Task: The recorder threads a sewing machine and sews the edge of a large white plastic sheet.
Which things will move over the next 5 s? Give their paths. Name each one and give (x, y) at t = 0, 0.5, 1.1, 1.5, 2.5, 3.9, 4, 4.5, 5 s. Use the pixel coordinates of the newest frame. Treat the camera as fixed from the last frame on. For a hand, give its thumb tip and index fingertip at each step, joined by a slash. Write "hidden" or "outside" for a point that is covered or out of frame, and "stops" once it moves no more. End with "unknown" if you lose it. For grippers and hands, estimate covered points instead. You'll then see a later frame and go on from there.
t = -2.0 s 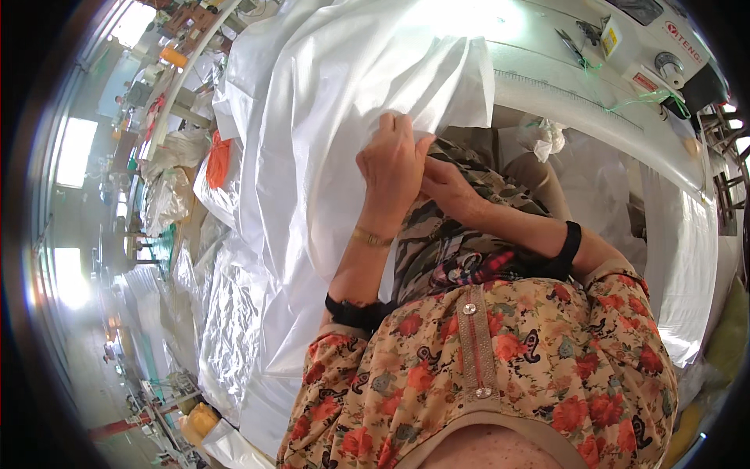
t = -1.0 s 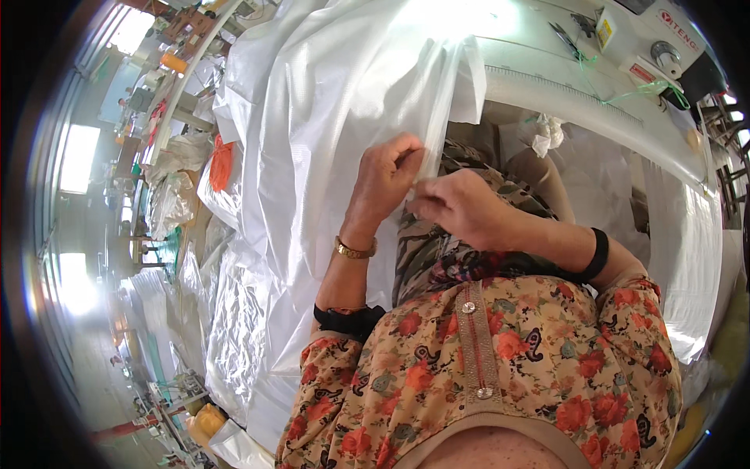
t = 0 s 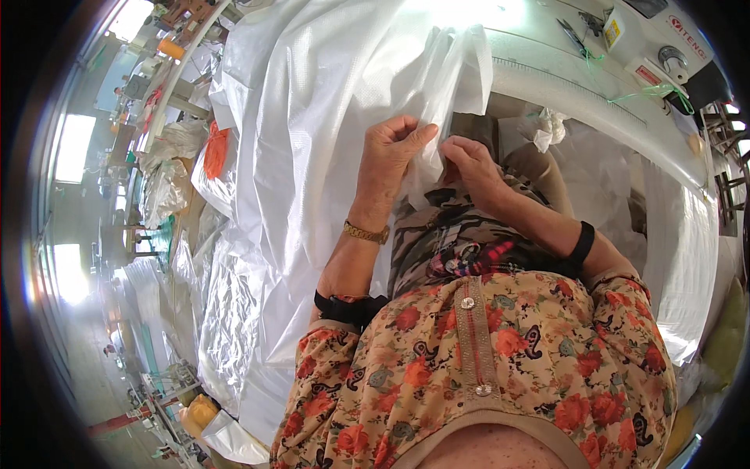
large white plastic sheet: (314, 131) (313, 133) (311, 133) (310, 136) (325, 88) (330, 109) (329, 100) (322, 102) (324, 96)
left hand: (433, 129)/(430, 136) (436, 127)/(437, 136) (447, 121)/(448, 101) (453, 102)/(452, 94) (456, 99)/(447, 102) (486, 122)/(476, 118) (478, 129)/(471, 128) (464, 123)/(453, 124) (447, 91)/(446, 89)
right hand: (443, 144)/(438, 160) (475, 132)/(492, 125) (467, 96)/(470, 90) (467, 96)/(471, 91) (427, 153)/(421, 144) (476, 70)/(488, 72) (480, 68)/(486, 66) (469, 48)/(472, 49) (468, 36)/(475, 40)

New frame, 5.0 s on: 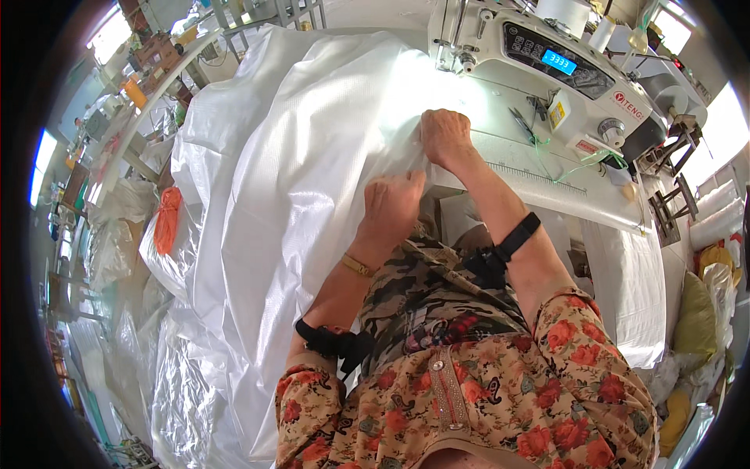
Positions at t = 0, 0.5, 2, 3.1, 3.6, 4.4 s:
large white plastic sheet: (293, 188) (293, 182) (301, 161) (296, 178) (302, 152) (297, 148)
left hand: (413, 188)/(411, 186) (419, 172)/(421, 171) (414, 140)/(415, 143) (439, 128)/(435, 109) (433, 121)/(432, 112) (415, 122)/(415, 115)
right hand: (428, 130)/(433, 133) (433, 129)/(434, 129) (439, 123)/(436, 109) (452, 127)/(448, 115) (442, 125)/(440, 117) (659, 99)/(645, 99)

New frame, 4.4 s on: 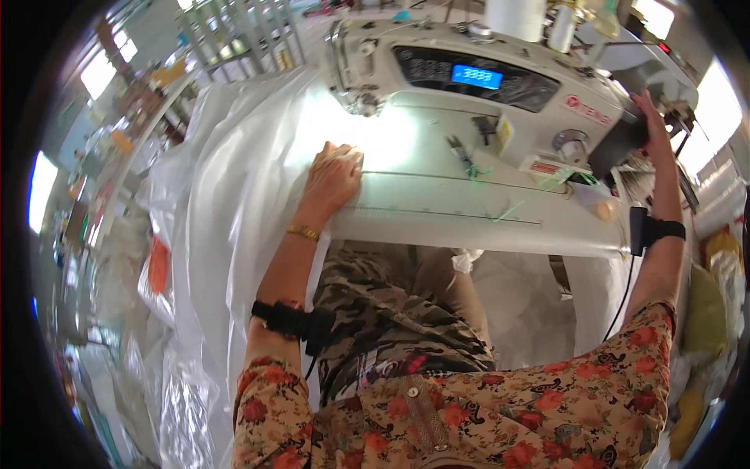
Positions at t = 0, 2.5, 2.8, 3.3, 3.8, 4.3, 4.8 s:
left hand: (355, 164)/(357, 155) (351, 146)/(349, 141) (357, 154)/(348, 156) (375, 175)/(366, 171) (368, 184)/(363, 185) (354, 154)/(353, 143) (360, 165)/(357, 153)
right hand: (646, 92)/(632, 94) (353, 239)/(356, 235) (342, 265)/(351, 257) (359, 264)/(364, 255) (392, 176)/(382, 166) (379, 184)/(372, 167) (378, 203)/(373, 186)

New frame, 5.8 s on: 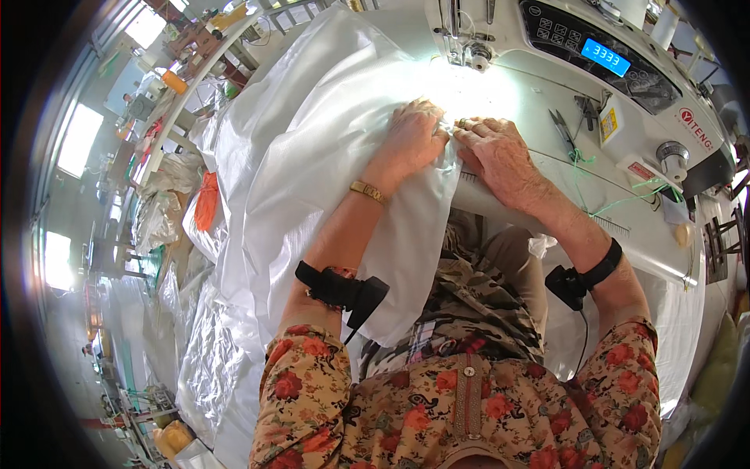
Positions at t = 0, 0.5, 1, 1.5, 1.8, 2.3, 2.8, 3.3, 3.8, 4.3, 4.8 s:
large white plastic sheet: (314, 170) (315, 164) (314, 158) (317, 157) (314, 161) (319, 153) (311, 146) (310, 147) (315, 145) (306, 147) (306, 151)
white sewing thread: hidden hidden hidden hidden hidden hidden hidden (431, 39) (430, 37) (412, 19) (410, 68)
left hand: (440, 132)/(439, 115) (443, 108)/(434, 95) (444, 99)/(440, 92) (451, 99)/(447, 89) (449, 90)/(447, 86) (448, 89)/(445, 83) (436, 75)/(438, 75) (433, 41)/(431, 36) (422, 32)/(422, 30) (372, 8)/(373, 4) (404, 72)/(408, 71)
right hand: (466, 153)/(461, 133) (471, 140)/(465, 126) (467, 137)/(462, 125) (471, 139)/(467, 126) (463, 138)/(460, 130) (464, 136)/(460, 129) (457, 141)/(453, 135) (445, 143)/(443, 135) stops

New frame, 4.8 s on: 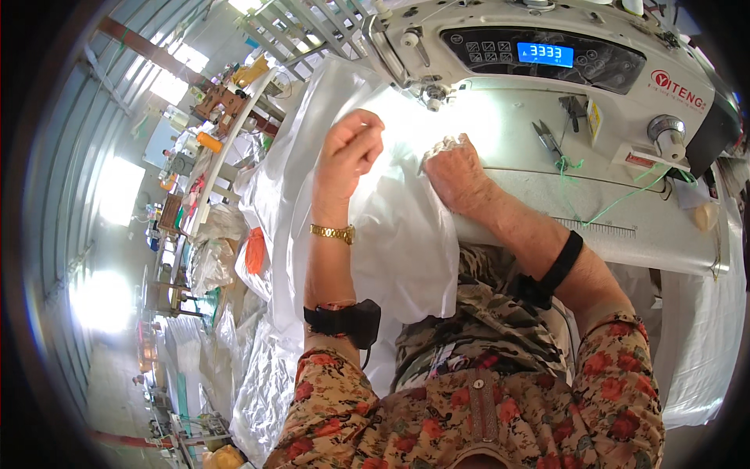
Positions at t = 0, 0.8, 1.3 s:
large white plastic sheet: (322, 205) (322, 208) (319, 223)
left hand: (377, 130)/(382, 128) (391, 207)/(397, 205) (456, 274)/(459, 274)
right hand: (440, 174)/(440, 168) (426, 144)/(426, 141) (467, 199)/(461, 210)

